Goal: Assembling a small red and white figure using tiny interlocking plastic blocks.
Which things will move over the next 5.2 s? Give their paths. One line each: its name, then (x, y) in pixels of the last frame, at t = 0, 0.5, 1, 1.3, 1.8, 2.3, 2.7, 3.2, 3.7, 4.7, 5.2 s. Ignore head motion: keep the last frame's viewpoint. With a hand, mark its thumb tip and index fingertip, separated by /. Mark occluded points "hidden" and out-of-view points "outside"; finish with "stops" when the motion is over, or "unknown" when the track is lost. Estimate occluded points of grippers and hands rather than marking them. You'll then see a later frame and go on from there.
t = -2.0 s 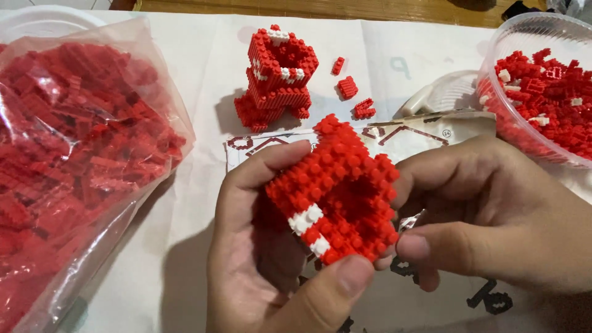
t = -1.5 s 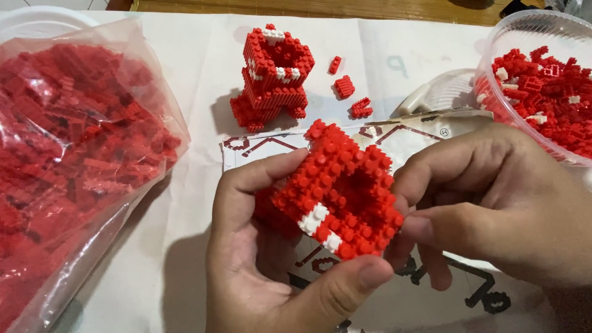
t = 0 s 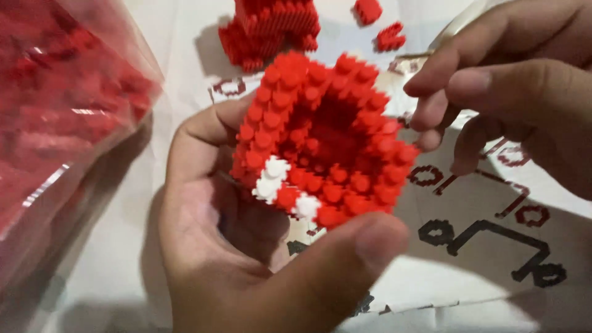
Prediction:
hollow red and white block assembly: hidden hidden (350, 207) (348, 195) (345, 184) (363, 185) (369, 178) (409, 213) (374, 210) (381, 209) (382, 210)
tiny red block: hidden hidden hidden hidden hidden hidden outside (487, 225) (446, 229) (460, 241) (461, 239)

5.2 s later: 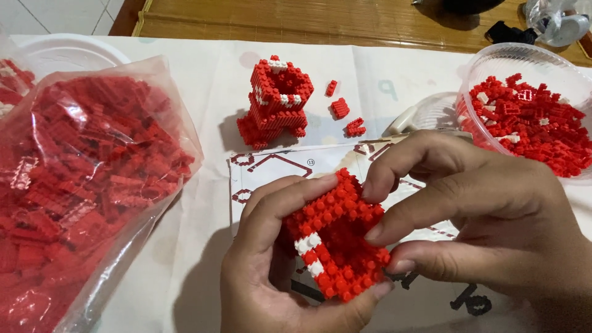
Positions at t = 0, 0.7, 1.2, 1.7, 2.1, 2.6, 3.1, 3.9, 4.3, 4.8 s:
hollow red and white block assembly: (339, 238) (338, 235) (324, 227) (322, 226) (330, 235) (335, 241) (341, 251) (343, 255) stops
left hand: (392, 280)/(334, 178) (379, 273)/(339, 181) (363, 266)/(310, 175) (348, 257)/(318, 178) (360, 246)/(311, 165) (346, 258)/(332, 206) (347, 265)/(344, 209) (346, 274)/(348, 217) (346, 275)/(350, 220) (353, 274)/(351, 219)
right hand: (391, 263)/(373, 237) (384, 257)/(370, 239) (386, 239)/(351, 175) (370, 253)/(351, 190) (374, 230)/(352, 188) (374, 242)/(352, 214) (381, 248)/(362, 226) (384, 254)/(363, 234) (390, 257)/(364, 236) (390, 252)/(367, 234)

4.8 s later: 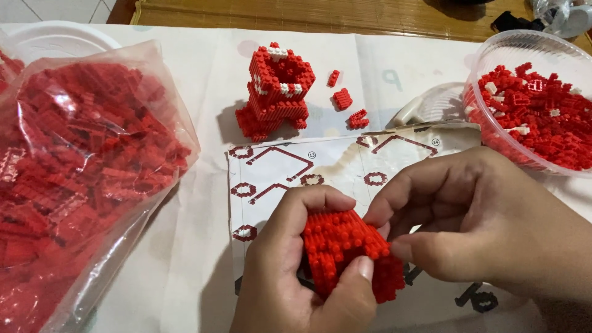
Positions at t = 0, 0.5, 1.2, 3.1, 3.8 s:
hollow red and white block assembly: (352, 253) (353, 255) (349, 253) (297, 214) (298, 221)
left hand: (358, 272)/(356, 215) (361, 271)/(356, 216) (355, 260)/(352, 210) (317, 231)/(283, 183) (326, 221)/(274, 167)
right hand: (396, 249)/(371, 230) (394, 258)/(371, 236) (386, 237)/(367, 228) (396, 276)/(325, 266) (373, 128)/(368, 113)

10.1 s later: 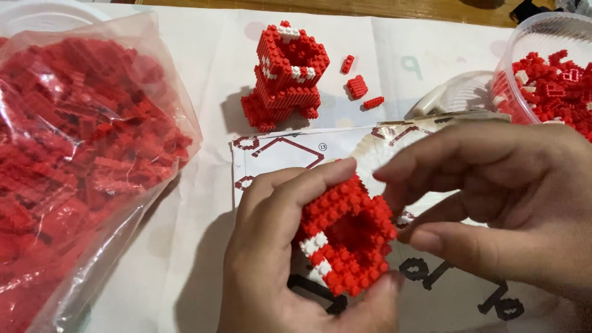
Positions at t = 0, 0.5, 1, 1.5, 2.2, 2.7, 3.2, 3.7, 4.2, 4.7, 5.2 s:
hollow red and white block assembly: (346, 236) (346, 237) (330, 250) (326, 256) (327, 253) (351, 220) (370, 258) (356, 268) (352, 268) (353, 267) (306, 253)
narrow red brick: (385, 217) (387, 228) (375, 244) (369, 247) (368, 245) hidden hidden hidden hidden hidden hidden
left hand: (373, 278)/(352, 162) (385, 282)/(356, 171) (363, 293)/(355, 208) (359, 303)/(353, 217) (359, 299)/(352, 215) (364, 287)/(343, 150) (402, 329)/(355, 173) (362, 262)/(365, 214) (362, 265)/(363, 216) (364, 264)/(362, 214) (299, 236)/(304, 184)

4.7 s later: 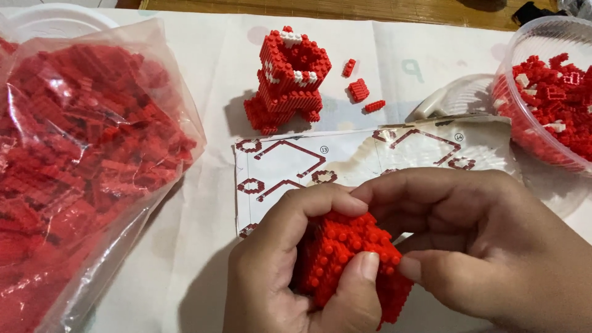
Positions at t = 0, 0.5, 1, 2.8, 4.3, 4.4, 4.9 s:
hollow red and white block assembly: (354, 264) (308, 249) (292, 238) (335, 243) stops
left hand: (365, 260)/(363, 211) (302, 232)/(306, 182) (296, 240)/(285, 183) (349, 235)/(327, 186) (340, 248)/(334, 192) stops
right hand: (405, 264)/(347, 206) (422, 214)/(356, 159) (394, 219)/(350, 187) (551, 63)/(553, 63) (536, 110)/(515, 112) (534, 109)/(517, 114) (531, 75)/(512, 74)

